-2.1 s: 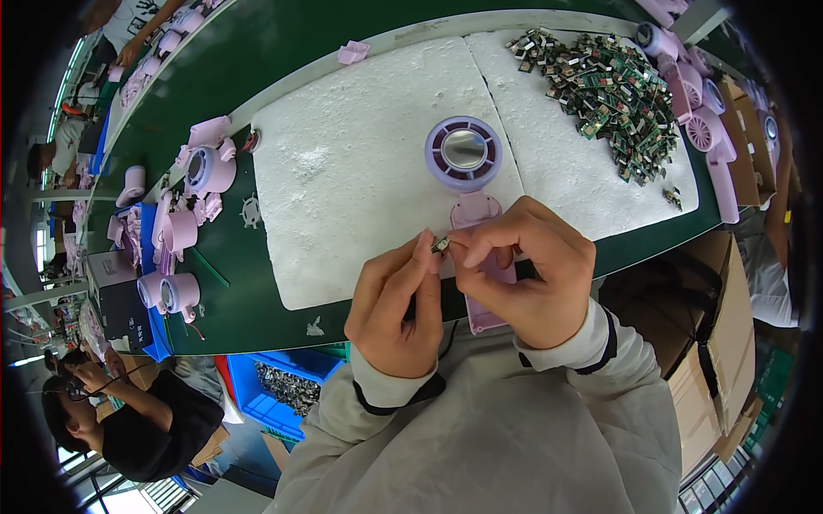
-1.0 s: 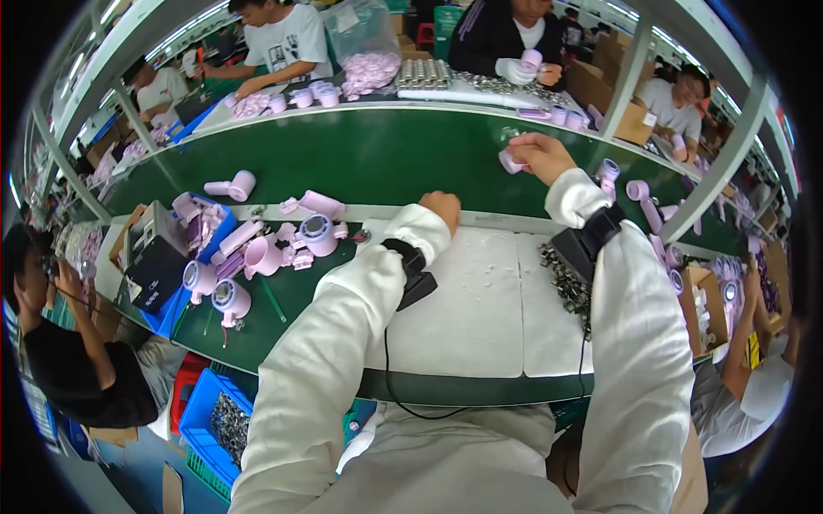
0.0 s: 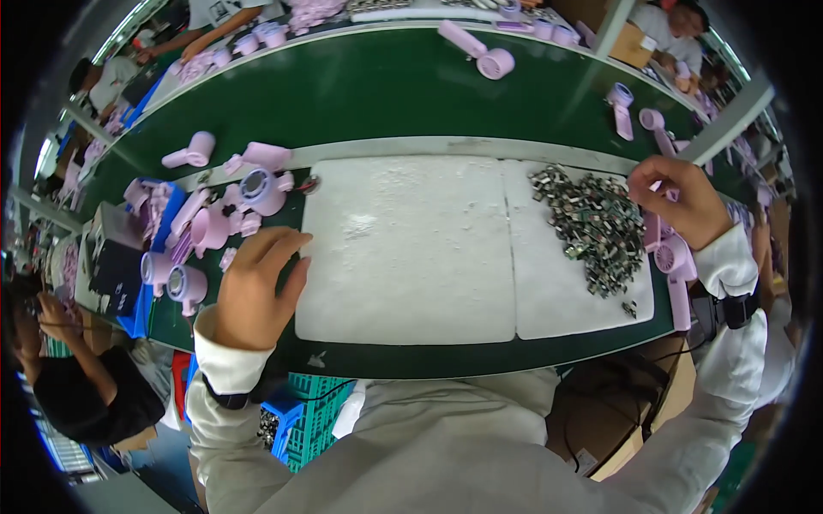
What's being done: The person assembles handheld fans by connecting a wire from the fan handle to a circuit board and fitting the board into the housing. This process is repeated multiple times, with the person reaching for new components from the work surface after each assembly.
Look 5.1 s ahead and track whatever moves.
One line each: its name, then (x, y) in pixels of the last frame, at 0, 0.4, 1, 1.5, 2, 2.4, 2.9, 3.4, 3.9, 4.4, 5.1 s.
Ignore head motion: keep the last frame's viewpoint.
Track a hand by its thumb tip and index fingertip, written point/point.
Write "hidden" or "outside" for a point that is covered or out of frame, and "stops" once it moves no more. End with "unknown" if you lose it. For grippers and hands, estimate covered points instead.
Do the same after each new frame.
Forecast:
pink handheld fan with purple head: (653, 225) (653, 225) (648, 180) (509, 270) (515, 300) (532, 324) (541, 321) (539, 324) (523, 307) (500, 283) (500, 279)
small green circuit board: hidden hidden hidden hidden hidden hidden hidden (519, 196) (418, 218) (461, 273) (480, 285)
left hand: (307, 264)/(306, 239) (492, 301)/(503, 280) (504, 299)/(501, 293) (482, 293)/(470, 292) (478, 300)/(470, 296) (500, 309)/(487, 306) (555, 201)/(548, 185) (518, 217)/(532, 188) (425, 238)/(434, 206) (450, 274)/(458, 243) (463, 298)/(475, 268)
right hand: (637, 194)/(636, 192) (678, 223)/(682, 224) (657, 221)/(654, 241) (513, 323)/(522, 319) (496, 308)/(494, 291) (511, 321)/(511, 312) (518, 326)/(518, 317) (517, 331)/(517, 320) (497, 313)/(497, 300) (482, 300)/(482, 289) (495, 300)/(497, 290)

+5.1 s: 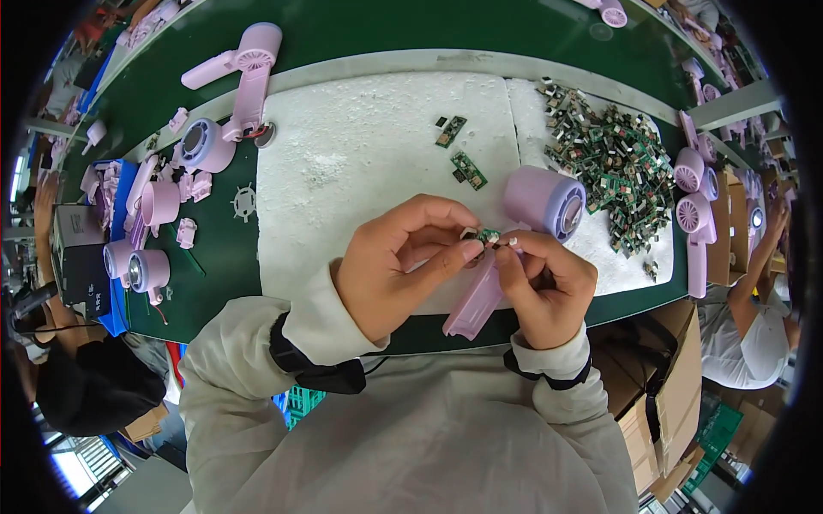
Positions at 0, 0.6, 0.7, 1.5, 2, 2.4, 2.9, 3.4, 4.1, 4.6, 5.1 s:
pink handheld fan with purple head: (512, 238) (503, 241) (504, 238) (504, 234) (500, 239) (499, 237) (499, 237) (509, 245) (516, 255) (517, 264) (523, 259)
small green circuit board: (484, 238) (475, 247) (472, 250) (465, 250) (462, 242) (466, 244) (473, 250) (489, 262) (486, 271) (485, 279) (509, 275)
left hand: (463, 257)/(477, 218) (448, 262)/(478, 232) (446, 263)/(476, 233) (450, 263)/(475, 234) (443, 255)/(460, 228) (448, 256)/(469, 226) (443, 265)/(471, 238) (448, 273)/(484, 251) (452, 282)/(488, 257) (449, 286)/(486, 264) (463, 291)/(503, 264)
right hand: (501, 255)/(504, 243) (490, 262)/(492, 247) (489, 265)/(493, 247) (483, 275)/(485, 246) (474, 279)/(468, 257) (484, 266)/(492, 246) (488, 265)/(497, 247) (487, 282)/(495, 265) (492, 290)/(507, 277) (502, 293)/(510, 278) (509, 290)/(520, 275)

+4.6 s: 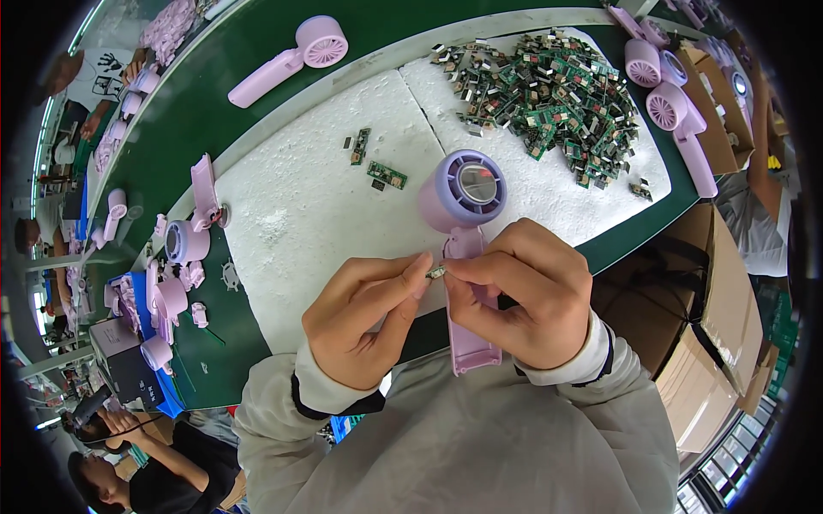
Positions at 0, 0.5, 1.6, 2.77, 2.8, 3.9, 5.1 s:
pink handheld fan with purple head: (293, 58) (293, 58) (379, 18) (451, 229) (448, 231) (448, 221) (450, 250)
small green circuit board: (437, 272) (456, 261) hidden hidden hidden hidden hidden
small green circuit board: (387, 175) (387, 175) (407, 202) (460, 354) (459, 354) (400, 250) (421, 277)
left hand: (411, 290)/(430, 259) (420, 291)/(434, 255) (395, 215)/(399, 197) (455, 363)/(480, 346) (453, 363)/(478, 346) (393, 272)/(395, 232) (406, 295)/(424, 263)
right hand: (463, 279)/(457, 264) (467, 275)/(468, 257) (401, 7)/outside (468, 270)/(435, 256) (464, 271)/(432, 257) (438, 258)/(427, 244) (446, 283)/(442, 266)

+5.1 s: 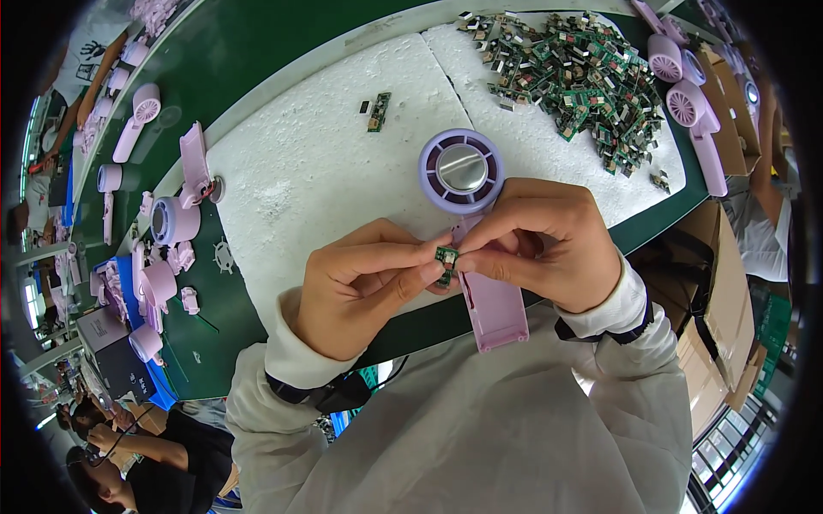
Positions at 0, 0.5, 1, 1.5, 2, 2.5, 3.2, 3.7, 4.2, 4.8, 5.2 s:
pink handheld fan with purple head: (473, 231) (461, 229) (461, 228) (468, 227) (461, 222) (471, 229) (497, 221) outside outside stops
pink handheld fan with purple head: (697, 127) (697, 127) (697, 127) (697, 127) (697, 127) (697, 127) (697, 127) (697, 127) (697, 127) (689, 108) (697, 82)
small green circuit board: (445, 261) (423, 232) (420, 232) (433, 236) (434, 240) (448, 247) (467, 241) outside outside hidden hidden
small green circuit board: (378, 112) (378, 112) (378, 112) (378, 112) (378, 112) (378, 112) (378, 112) (391, 114) (366, 139) (375, 142) (356, 138)
left hand: (425, 280)/(447, 246) (410, 253)/(421, 215) (406, 252)/(416, 215) (417, 256)/(422, 217) (411, 262)/(421, 229) (413, 271)/(435, 237) (430, 248)/(450, 204) (398, 130)/(382, 112) (369, 156)/(352, 141) (374, 164)/(365, 141) (360, 166)/(351, 140)
right hand: (469, 268)/(468, 249) (472, 300)/(450, 289) (463, 300)/(445, 293) (474, 238)/(476, 225) (460, 245)/(462, 235) (469, 246)/(472, 236) (489, 238)/(495, 225) outside (643, 33)/outside (683, 133)/(692, 70) (699, 110)/(700, 67)

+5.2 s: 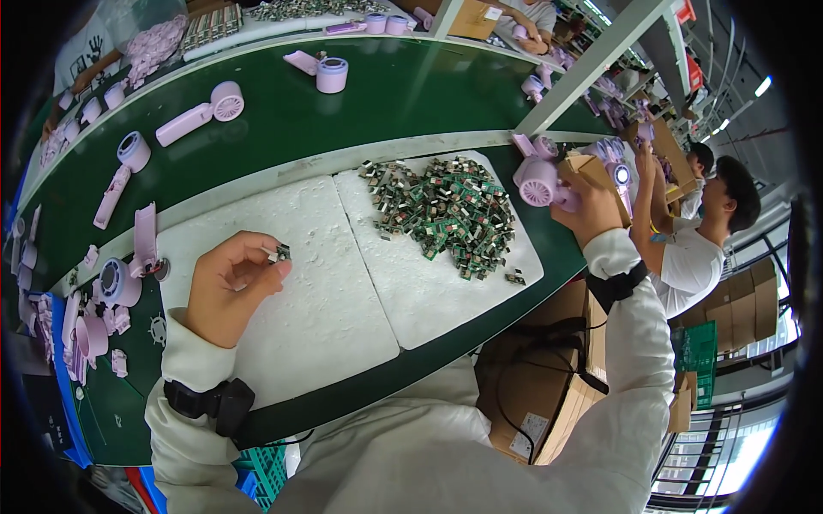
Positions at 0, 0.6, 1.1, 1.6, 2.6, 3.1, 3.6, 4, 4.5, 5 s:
pink handheld fan with purple head: (553, 189) (505, 137) (362, 226) (310, 279) (305, 272) stops
pink handheld fan with purple head: (534, 167) (491, 96) (355, 181) (350, 230) stops
pink handheld fan with purple head: (206, 112) (206, 112) (206, 112) (206, 112) (252, 97) (236, 114) (444, 325) (448, 319) stops
small green circuit board: (282, 253) (287, 303) (295, 315) (297, 314) (311, 277) (296, 280) (334, 349) (398, 383) (403, 396) (389, 342)
left hand: (282, 275)/(277, 254) (287, 321)/(283, 302) (292, 329)/(289, 307) (297, 336)/(292, 313) (299, 296)/(303, 273) (288, 300)/(297, 284) (331, 366)/(337, 329) (387, 399)/(406, 374) (388, 408)/(407, 385) (382, 360)/(393, 328)
right hand: (558, 211)/(560, 174) (531, 151)/(512, 102) (401, 231)/(362, 183) (343, 337)/(305, 274) (278, 107)/(258, 89) (385, 144)/(363, 110) (469, 383)/(449, 368) (440, 374)/(424, 346) (424, 360)/(408, 340) (414, 351)/(410, 338)

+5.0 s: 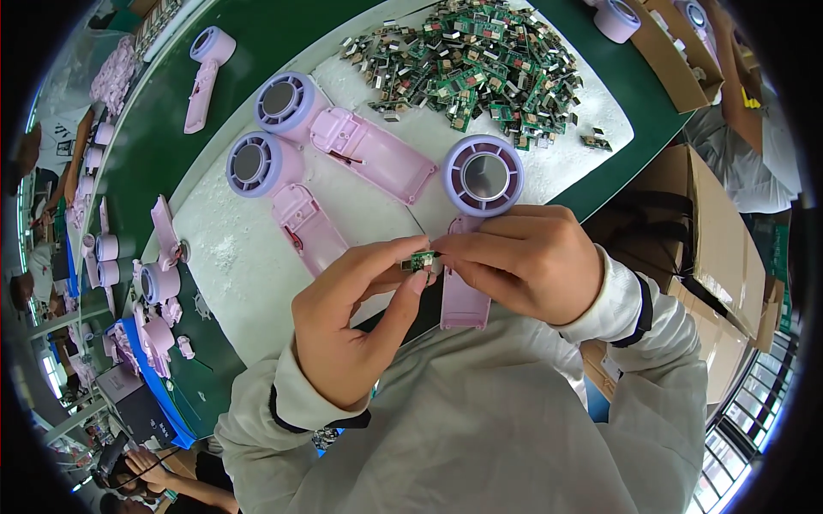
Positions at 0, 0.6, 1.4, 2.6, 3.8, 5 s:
pink handheld fan with purple head: (472, 225) (482, 249) (474, 271) (457, 252) (471, 247) (476, 254)
small green circuit board: (420, 261) (439, 280) (455, 297) (426, 273) (423, 270) (440, 283)
left hand: (414, 285)/(420, 241) (418, 295)/(433, 259) (432, 312)/(454, 284) (416, 291)/(422, 255) (417, 288)/(420, 247) (421, 300)/(435, 263)
right hand: (460, 264)/(449, 250) (469, 289)/(459, 274) (473, 304)/(475, 290) (469, 280)/(456, 266) (467, 289)/(451, 278) (470, 283)/(469, 269)

